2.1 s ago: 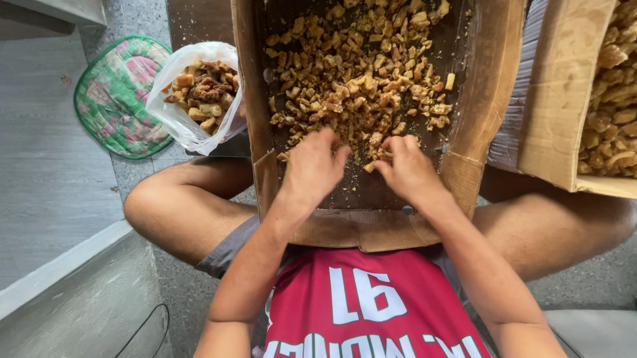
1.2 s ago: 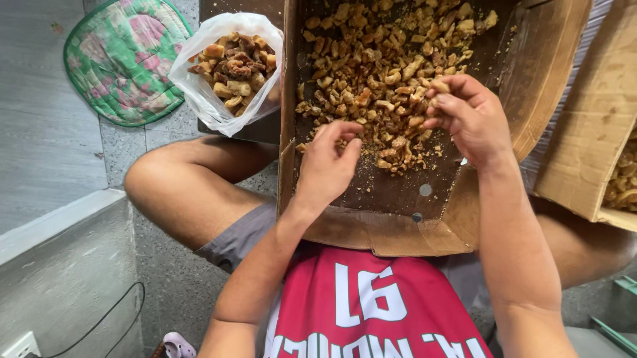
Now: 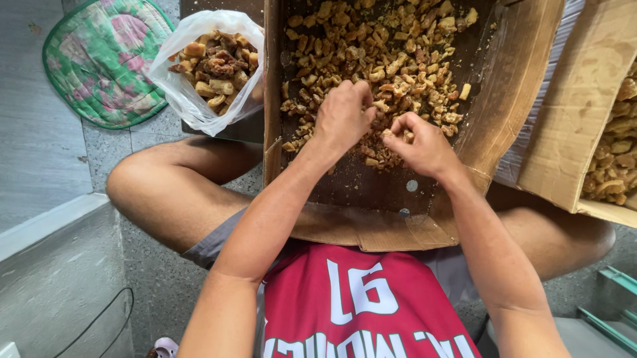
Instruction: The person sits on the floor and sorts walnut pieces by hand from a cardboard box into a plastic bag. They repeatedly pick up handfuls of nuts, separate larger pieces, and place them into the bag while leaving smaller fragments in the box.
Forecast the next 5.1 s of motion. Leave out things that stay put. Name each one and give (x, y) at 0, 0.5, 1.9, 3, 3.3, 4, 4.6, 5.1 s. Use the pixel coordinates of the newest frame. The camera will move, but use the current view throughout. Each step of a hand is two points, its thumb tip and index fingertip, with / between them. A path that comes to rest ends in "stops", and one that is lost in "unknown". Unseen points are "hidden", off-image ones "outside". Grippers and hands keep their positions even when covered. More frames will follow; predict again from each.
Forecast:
handful of large golden nut pieces: hidden hidden hidden hidden hidden hidden (378, 132) (373, 153)
left hand: (372, 111)/(365, 105) (342, 115)/(345, 114) (303, 157)/(297, 155) (389, 150)/(393, 125) (369, 159)/(373, 148) (323, 148)/(333, 144) (329, 143)/(349, 132) (348, 134)/(370, 130)
right hand: (388, 140)/(394, 138) (369, 161)/(373, 146) (330, 177)/(326, 168) outside (535, 127)/(529, 110) (380, 96)/(385, 78) (392, 122)/(378, 122) (378, 159)/(369, 142)

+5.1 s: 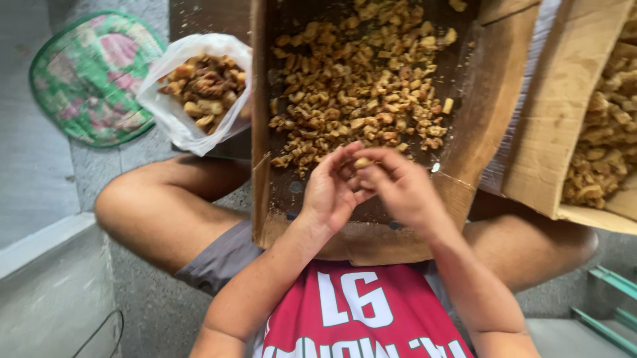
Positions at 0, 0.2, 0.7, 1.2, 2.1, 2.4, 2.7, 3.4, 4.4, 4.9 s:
handful of large golden nut pieces: (361, 166) (357, 171) (347, 183) (349, 183) (331, 184) (328, 178) (327, 173) (330, 178) (331, 178) (330, 184)
left hand: (337, 149)/(358, 144) (336, 152)/(355, 152) (347, 156)/(355, 146) (346, 158)/(354, 146) (327, 162)/(332, 149) (316, 155)/(332, 149) (310, 148)/(332, 148) (321, 146)/(333, 155) (316, 148)/(328, 145) (326, 152)/(337, 142)
right hand: (366, 172)/(357, 156) (357, 198)/(345, 182) (446, 110)/(449, 95) (434, 141)/(434, 137) (374, 117)/(378, 115) (357, 123)/(359, 113) (353, 137)/(348, 125) (384, 39)/(392, 30) (371, 13)/(373, 5) (367, 12)/(369, 12)

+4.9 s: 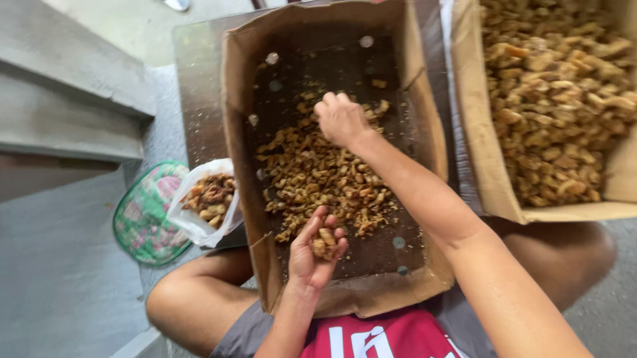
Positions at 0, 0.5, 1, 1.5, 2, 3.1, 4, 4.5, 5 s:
handful of large golden nut pieces: (324, 244) (405, 175) hidden hidden hidden hidden hidden hidden hidden
left hand: (314, 219)/(322, 209) (393, 153)/(402, 145) (520, 118)/(531, 90) (545, 74)/(585, 53) (510, 3)/outside (556, 127)/(550, 132) (524, 82)/(517, 75) (577, 115)/(579, 110) (594, 127)/(580, 117)
right hand: (322, 115)/(325, 114) (375, 218)/(374, 211) (378, 220)/(377, 207) (405, 220)/(404, 212) (413, 222)/(411, 211) (409, 227)/(406, 215) (410, 219)/(408, 211) (411, 221)/(411, 217) (406, 226)/(402, 222)

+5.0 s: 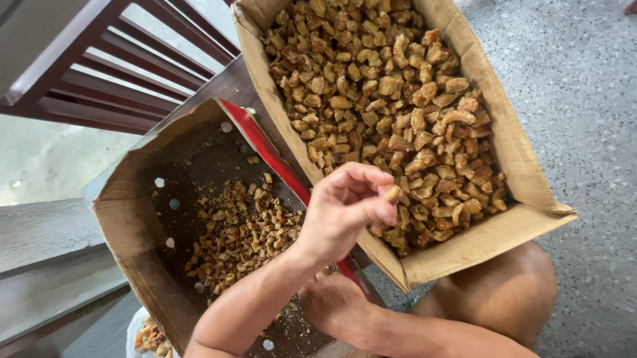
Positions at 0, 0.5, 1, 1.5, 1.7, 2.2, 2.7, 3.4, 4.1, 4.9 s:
reddish-brown nut piece: (391, 196) (350, 248) hidden hidden hidden hidden hidden hidden hidden hidden
small brown nut piece: hidden hidden hidden hidden hidden hidden hidden (440, 199) (426, 212) (431, 244)
left hand: (387, 206)/(385, 183) (319, 248)/(350, 242) outside (174, 349)/(168, 346) (240, 335)/(236, 328) (243, 318)/(239, 309) (243, 306)/(238, 299) (246, 304)/(242, 296) (241, 314)/(238, 306) (241, 328)/(238, 318)
right hand: (327, 305)/(324, 300) (312, 292)/(312, 285) (316, 299)/(317, 288) (312, 278)/(308, 274) (297, 281)/(294, 278) (430, 215)/(439, 203) (441, 210)/(446, 203) (444, 213)/(449, 197) (431, 224)/(439, 210) (435, 262)/(448, 248)

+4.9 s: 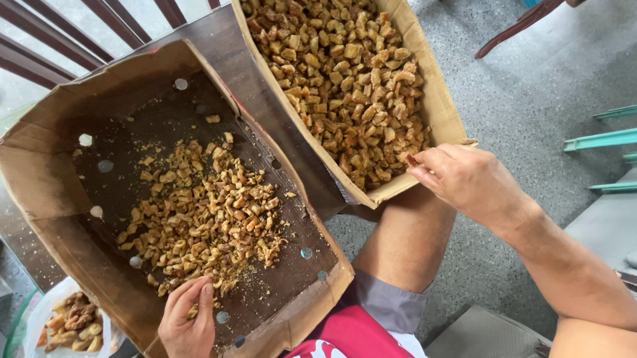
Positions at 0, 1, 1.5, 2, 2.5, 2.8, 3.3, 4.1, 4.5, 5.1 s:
handful of large golden nut pieces: hidden hidden hidden hidden hidden hidden hidden hidden (194, 274) (204, 245)
left hand: (209, 286)/(205, 276) (268, 308)/(262, 305) (235, 319)/(228, 311) (207, 293)/(202, 293) (218, 280)/(214, 271) (202, 288)/(203, 269) (189, 302)/(189, 292) (206, 305)/(206, 294) stops
right hand: (413, 173)/(422, 161) (244, 256)/(227, 249) (241, 266)/(210, 263) (204, 281)/(182, 284) (224, 250)/(218, 238) (229, 221)/(222, 209) (226, 252)/(222, 239) (221, 264)/(222, 251) (182, 261)/(188, 264) (232, 270)/(236, 263)

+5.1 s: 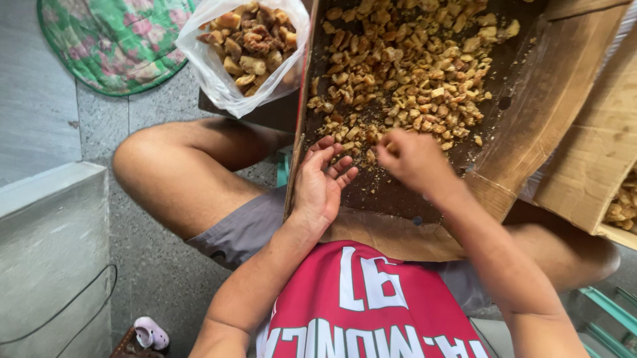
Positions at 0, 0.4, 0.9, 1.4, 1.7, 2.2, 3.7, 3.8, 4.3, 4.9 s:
handful of large golden nut pieces: (413, 108) (438, 97) (471, 83) (433, 92) (409, 98) (396, 116) (633, 115) outside hidden hidden
left hand: (328, 151)/(329, 141) (329, 149)/(332, 139) (407, 64)/(399, 50) (415, 92)/(408, 90) (401, 82)/(422, 72) (383, 83)/(402, 91) outside outside (489, 52)/(483, 33) (384, 93)/(386, 64)
right hand: (378, 148)/(382, 145) (363, 173)/(365, 162) (505, 51)/(480, 61) (492, 43)/(503, 25) (490, 75)/(482, 56) (509, 32)/(515, 8) (429, 208)/(425, 206) (422, 203)/(416, 200) (483, 293)/(474, 285) (463, 321)/(471, 307)

